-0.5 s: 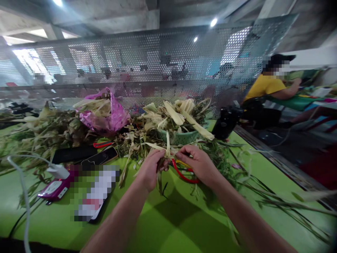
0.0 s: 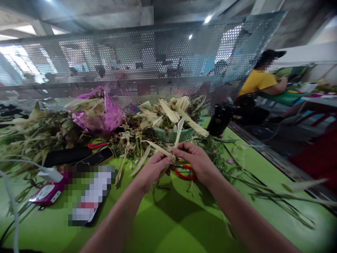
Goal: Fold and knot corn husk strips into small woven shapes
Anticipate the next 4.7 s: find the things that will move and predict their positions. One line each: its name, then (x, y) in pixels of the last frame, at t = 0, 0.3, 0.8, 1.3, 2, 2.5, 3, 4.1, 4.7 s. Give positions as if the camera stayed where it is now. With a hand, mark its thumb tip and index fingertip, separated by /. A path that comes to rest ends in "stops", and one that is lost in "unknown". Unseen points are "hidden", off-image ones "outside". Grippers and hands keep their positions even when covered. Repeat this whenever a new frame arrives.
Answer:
knotted corn husk strips: (173, 155) (176, 157) (163, 147) (162, 148) (163, 147) (162, 149) (166, 150) (171, 154) (173, 156)
left hand: (173, 157)/(176, 158) (176, 161)/(176, 162) (162, 148)/(164, 145) (161, 146)/(163, 144) (166, 150)/(167, 146) (160, 148)/(162, 146) (164, 149)/(166, 147) (174, 155)/(174, 154) (176, 158)/(177, 159)
right hand: (173, 150)/(175, 152) (175, 148)/(178, 151) (166, 158)/(171, 160) (167, 159)/(169, 161) (169, 160)/(169, 163) (173, 163)/(171, 165) (170, 150)/(170, 148) (174, 148)/(174, 147) (174, 148)/(174, 149)

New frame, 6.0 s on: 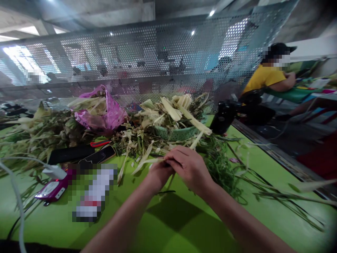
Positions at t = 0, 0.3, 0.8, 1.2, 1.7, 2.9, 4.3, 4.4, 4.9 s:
knotted corn husk strips: (167, 159) (166, 146) (174, 149) (174, 154) (171, 151) (168, 149) (175, 154) (175, 155) (169, 149)
left hand: (179, 167)/(177, 168) (166, 146)/(170, 145) (173, 154)/(173, 144) (160, 146)/(170, 153) (172, 153)/(169, 153) (169, 149)/(167, 149) (180, 162)/(177, 162) (182, 164)/(177, 162) (170, 150)/(169, 151)
right hand: (168, 158)/(163, 160) (179, 145)/(178, 146) (178, 146)/(180, 147) (177, 152)/(182, 152) (175, 149)/(176, 152) (170, 156)/(175, 157) (173, 153)/(175, 152) (172, 155)/(174, 153) (171, 153)/(174, 155)

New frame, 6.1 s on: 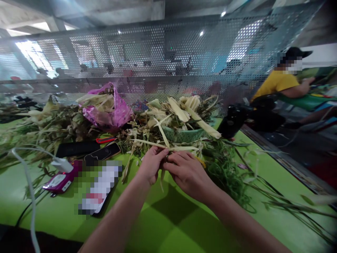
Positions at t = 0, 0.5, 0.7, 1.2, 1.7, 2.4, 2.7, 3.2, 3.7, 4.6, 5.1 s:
knotted corn husk strips: (168, 149) (171, 152) (176, 151) (169, 150) (173, 151) (172, 151) (176, 151) (177, 152) (178, 158) (175, 159) (175, 158)
left hand: (172, 149)/(169, 149) (177, 153)/(174, 152) (181, 155)/(180, 154) (172, 150)/(170, 151) (173, 156)/(176, 154) (174, 151)/(176, 154) (176, 158)/(178, 161) (178, 158)/(180, 163) (179, 161)/(182, 163) (175, 165)/(173, 167) (175, 163)/(173, 168)
right hand: (172, 169)/(162, 167) (176, 160)/(172, 158) (181, 152)/(182, 150) (177, 154)/(179, 148) (189, 148)/(180, 151) (182, 149)/(180, 149) (179, 154)/(178, 153) (182, 152)/(185, 152) (195, 143)/(191, 140) (181, 160)/(180, 164) (181, 160)/(177, 160)

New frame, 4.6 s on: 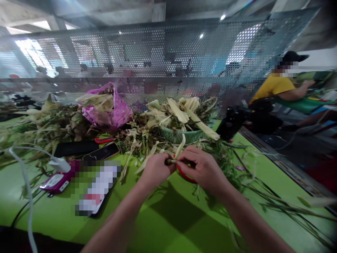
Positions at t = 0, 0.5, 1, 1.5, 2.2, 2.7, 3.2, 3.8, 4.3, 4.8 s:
knotted corn husk strips: (174, 160) (173, 159) (170, 150) (172, 150) (176, 150) (179, 149) (177, 151) (175, 149) (182, 154) (181, 154)
left hand: (174, 166)/(172, 168) (174, 164)/(172, 169) (177, 154)/(175, 156) (176, 155)/(177, 154) (168, 154)/(169, 155) (162, 156)/(172, 148) (172, 155)/(174, 162) (170, 152)/(172, 153) (181, 161)/(187, 156) (181, 159)/(183, 158)
right hand: (180, 161)/(178, 165) (179, 160)/(176, 161) (179, 159)/(175, 146) (178, 160)/(171, 144) (178, 155)/(176, 147) (183, 151)/(183, 145) (179, 156)/(177, 147) (182, 151)/(184, 147) (186, 151)/(188, 150) (184, 150)/(190, 155)

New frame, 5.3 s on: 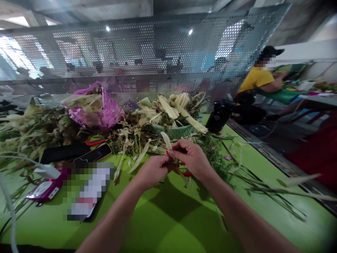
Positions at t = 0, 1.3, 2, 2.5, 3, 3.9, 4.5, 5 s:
knotted corn husk strips: (172, 155) (160, 144) (159, 145) (159, 146) (166, 149) (172, 154) (169, 150) (170, 153)
left hand: (175, 165)/(177, 170) (160, 145)/(161, 143) (164, 148)/(163, 145) (164, 148)/(166, 147) (167, 149)/(167, 153) (176, 155)/(178, 156) (168, 149)/(171, 155) (175, 158)/(178, 162)
right hand: (169, 151)/(171, 152) (162, 158)/(164, 157) (166, 159)/(168, 163) (167, 148)/(165, 147) (172, 146)/(175, 150) (172, 148)/(173, 149) (177, 140)/(174, 138) (170, 151)/(170, 151)

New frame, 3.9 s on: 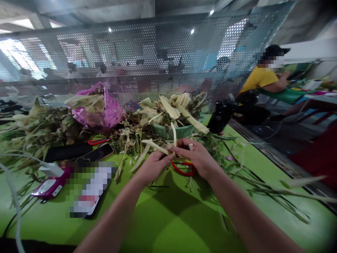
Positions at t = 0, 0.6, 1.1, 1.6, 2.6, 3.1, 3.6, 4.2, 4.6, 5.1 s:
knotted corn husk strips: (173, 153) (170, 149) (171, 153) (173, 154) (167, 146) (170, 143) (164, 146) (166, 146) (169, 146) (170, 146)
left hand: (177, 155)/(179, 155) (169, 149)/(172, 155) (176, 157)/(179, 162) (181, 163)/(182, 167) (167, 148)/(167, 145) (165, 151)/(167, 146) (161, 145)/(163, 146) (166, 145)/(168, 142) (168, 147)/(168, 147) (169, 156)/(172, 154)
right hand: (173, 148)/(174, 149) (178, 140)/(176, 138) (171, 151)/(171, 151) (173, 149)/(175, 150) (168, 153)/(171, 154) (173, 149)/(176, 152) (169, 152)/(168, 153) (166, 149)/(168, 150) (168, 148)/(170, 149) (169, 148)/(172, 149)

